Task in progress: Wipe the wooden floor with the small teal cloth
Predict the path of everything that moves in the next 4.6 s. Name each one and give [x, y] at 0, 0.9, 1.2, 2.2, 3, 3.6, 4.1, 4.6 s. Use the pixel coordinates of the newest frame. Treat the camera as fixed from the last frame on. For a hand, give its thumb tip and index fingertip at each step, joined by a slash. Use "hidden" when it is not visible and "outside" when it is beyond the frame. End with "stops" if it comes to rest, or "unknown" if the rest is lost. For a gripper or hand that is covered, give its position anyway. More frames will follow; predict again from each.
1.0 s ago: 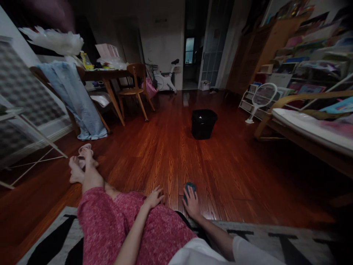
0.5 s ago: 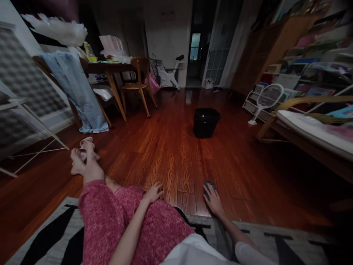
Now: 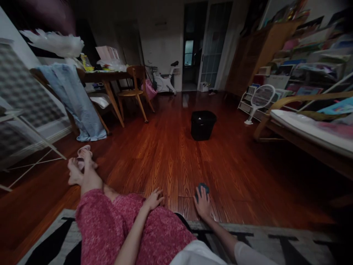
small teal cloth: [202, 191] [221, 197] [176, 190] [172, 194] [210, 194] [207, 189] [203, 191] [193, 187]
right hand: [194, 196]/[196, 187] [208, 197]/[214, 191] [171, 202]/[170, 191] [169, 207]/[166, 196] [201, 199]/[203, 190] [202, 196]/[201, 187] [195, 199]/[196, 189] [191, 198]/[187, 189]

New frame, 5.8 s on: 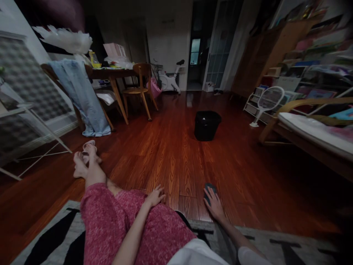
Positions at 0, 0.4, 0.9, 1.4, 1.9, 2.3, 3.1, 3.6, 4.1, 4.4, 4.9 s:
small teal cloth: [210, 191] [215, 194] [184, 193] [211, 193] [182, 198] [222, 194] [215, 194] [183, 185] [214, 194] [233, 200] [172, 194]
right hand: [205, 199]/[203, 190] [205, 197]/[209, 190] [183, 210]/[178, 199] [201, 196]/[205, 188] [182, 215]/[176, 203] [213, 195]/[217, 189] [211, 202]/[208, 193] [177, 194]/[177, 184] [211, 203]/[208, 193] [221, 197]/[229, 193] [168, 209]/[165, 198]

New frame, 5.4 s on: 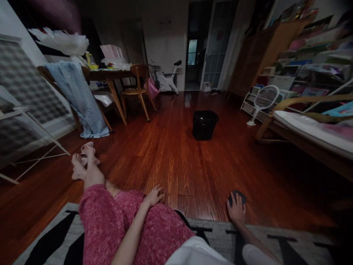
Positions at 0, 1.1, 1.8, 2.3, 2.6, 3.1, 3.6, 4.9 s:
small teal cloth: [237, 198] [218, 194] [184, 186] [227, 192] [195, 189] [190, 180] [223, 196] [191, 190]
right hand: [228, 200]/[230, 193] [212, 202]/[211, 191] [180, 194]/[178, 184] [218, 194]/[222, 187] [187, 197]/[188, 187] [187, 188]/[184, 180] [212, 198]/[217, 191] [183, 199]/[185, 189]

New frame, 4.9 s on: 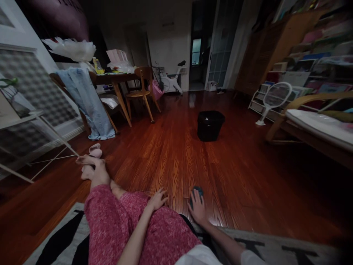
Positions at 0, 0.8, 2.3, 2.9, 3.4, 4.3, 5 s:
small teal cloth: [197, 194] [239, 200] [237, 198] [191, 192] [242, 201] [176, 179] [238, 173]
right hand: [188, 202]/[190, 192] [228, 199]/[233, 193] [224, 195]/[231, 190] [190, 205]/[185, 194] [229, 199]/[236, 195] [174, 189]/[170, 180] [230, 176]/[233, 172]

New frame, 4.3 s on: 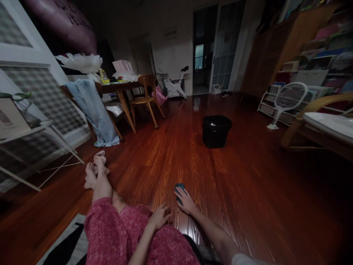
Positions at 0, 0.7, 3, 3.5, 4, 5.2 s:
small teal cloth: [180, 191] [250, 185] [268, 171] [280, 182] [222, 177] [271, 222]
right hand: [178, 202]/[173, 192] [241, 188]/[243, 183] [257, 170]/[263, 168] [266, 179]/[273, 176] [216, 182]/[216, 175] [256, 220]/[262, 212]

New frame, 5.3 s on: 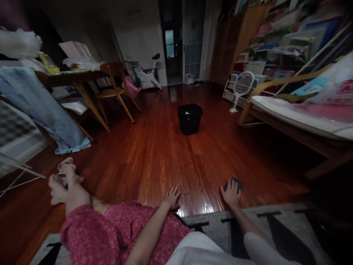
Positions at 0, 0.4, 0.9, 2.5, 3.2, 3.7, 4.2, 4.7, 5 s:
small teal cloth: [234, 185] [202, 182] [248, 177] [188, 153] [248, 164] [212, 153] [180, 156] [215, 167] [195, 173]
left hand: [179, 209]/[180, 191] [177, 211]/[179, 195] [186, 217]/[184, 190] [199, 206]/[187, 178] [195, 206]/[186, 181] [195, 208]/[185, 181] unknown
right hand: [221, 186]/[228, 181] [199, 189]/[199, 179] [243, 181]/[246, 176] [186, 160]/[184, 155] [240, 164]/[245, 162] [204, 155]/[208, 150] [178, 162]/[177, 158] [210, 170]/[212, 164] [190, 180]/[190, 173]

